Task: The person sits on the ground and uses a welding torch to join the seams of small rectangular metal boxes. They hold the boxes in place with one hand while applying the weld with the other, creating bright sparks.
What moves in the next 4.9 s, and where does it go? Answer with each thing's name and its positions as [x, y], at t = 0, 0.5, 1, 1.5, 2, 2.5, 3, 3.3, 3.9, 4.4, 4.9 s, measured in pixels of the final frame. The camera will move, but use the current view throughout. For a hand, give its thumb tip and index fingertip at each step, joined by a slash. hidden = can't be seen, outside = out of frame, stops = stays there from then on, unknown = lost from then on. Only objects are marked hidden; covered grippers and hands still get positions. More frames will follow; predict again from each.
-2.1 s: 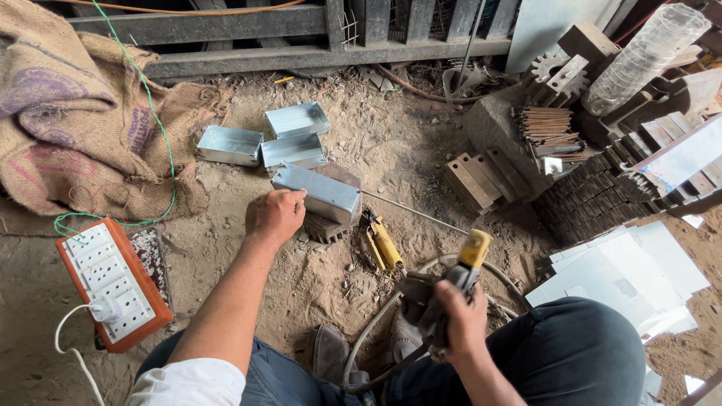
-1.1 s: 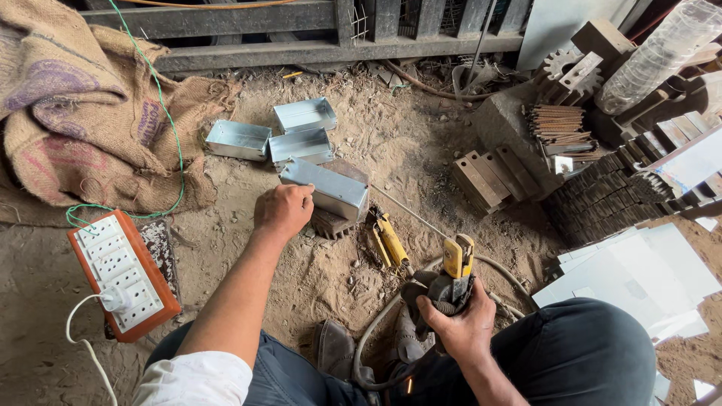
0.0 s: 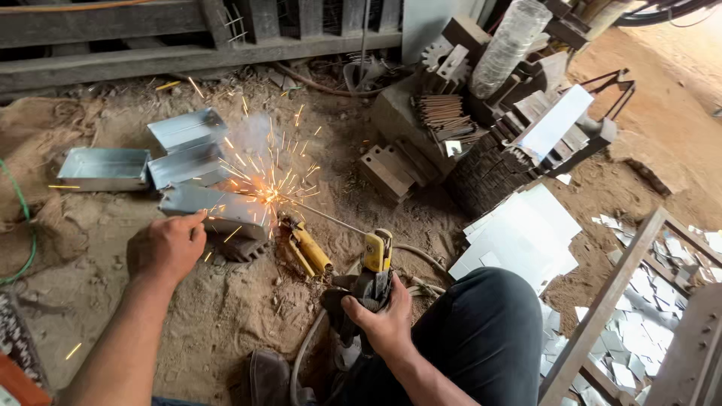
left hand: [202, 226]/[201, 225] [200, 230]/[200, 220] [200, 231]/[200, 220] [204, 229]/[201, 228] [202, 232]/[202, 223] [204, 233]/[204, 224] [206, 234]/[206, 225] [206, 236]/[206, 226] [207, 236]/[206, 226] [205, 232]/[202, 211] [205, 233]/[200, 208]

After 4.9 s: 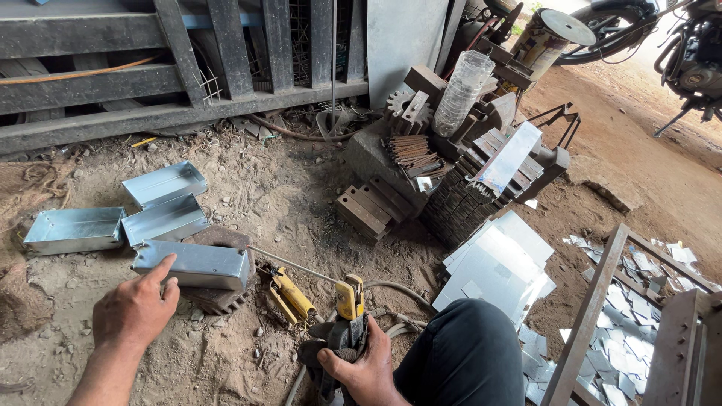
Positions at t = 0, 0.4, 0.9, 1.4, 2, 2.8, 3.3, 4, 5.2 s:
yellow and black welding electrode holder with rod: [350, 316] [351, 318] [355, 323] [361, 327] [364, 328] [366, 332] [365, 330] [365, 308] [333, 308]
small rectangular sheet-metal box: [192, 265] [187, 266] [189, 287] [195, 286] [196, 290] [196, 291] [196, 291] [194, 262] [177, 263]
left hand: [173, 283]/[168, 258] [175, 289]/[162, 247] [189, 316]/[182, 289] [182, 322]/[175, 297] [187, 327]/[181, 302] [184, 325]/[178, 306] [184, 326]/[178, 306] [182, 293]/[173, 263] [168, 293]/[162, 267]
right hand: [320, 349]/[338, 324] [324, 352]/[340, 325] [327, 356]/[345, 324] [334, 358]/[356, 325] [339, 356]/[357, 321] [355, 348]/[367, 321] [358, 339]/[369, 315] [335, 348]/[355, 322] [304, 347]/[320, 324]

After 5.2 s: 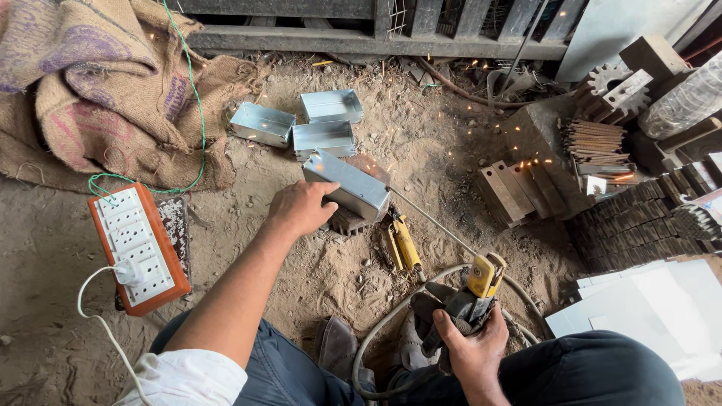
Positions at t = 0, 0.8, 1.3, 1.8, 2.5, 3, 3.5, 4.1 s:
yellow and black welding electrode holder with rod: [481, 290] [494, 287] [478, 292] [472, 294] [487, 293] [481, 292] [478, 292] [499, 294]
left hand: [334, 209]/[335, 185] [336, 204]/[335, 186] [332, 198]/[330, 204] [333, 198]/[334, 201] [333, 198]/[332, 196] [335, 199]/[332, 198] [335, 201]/[334, 192] [336, 200]/[334, 189]
right hand: [439, 313]/[458, 298] [444, 307]/[468, 294] [436, 314]/[458, 298] [435, 316]/[455, 300] [443, 313]/[463, 299] [440, 313]/[459, 300] [435, 314]/[456, 301] [451, 312]/[474, 303]

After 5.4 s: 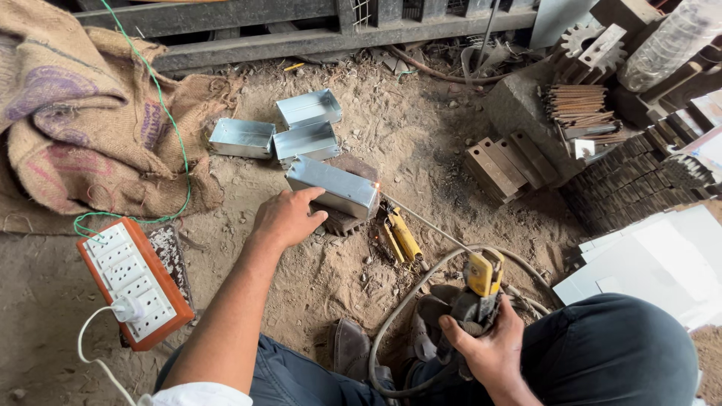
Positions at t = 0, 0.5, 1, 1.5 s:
left hand: [325, 217]/[320, 191] [317, 234]/[317, 195] stops

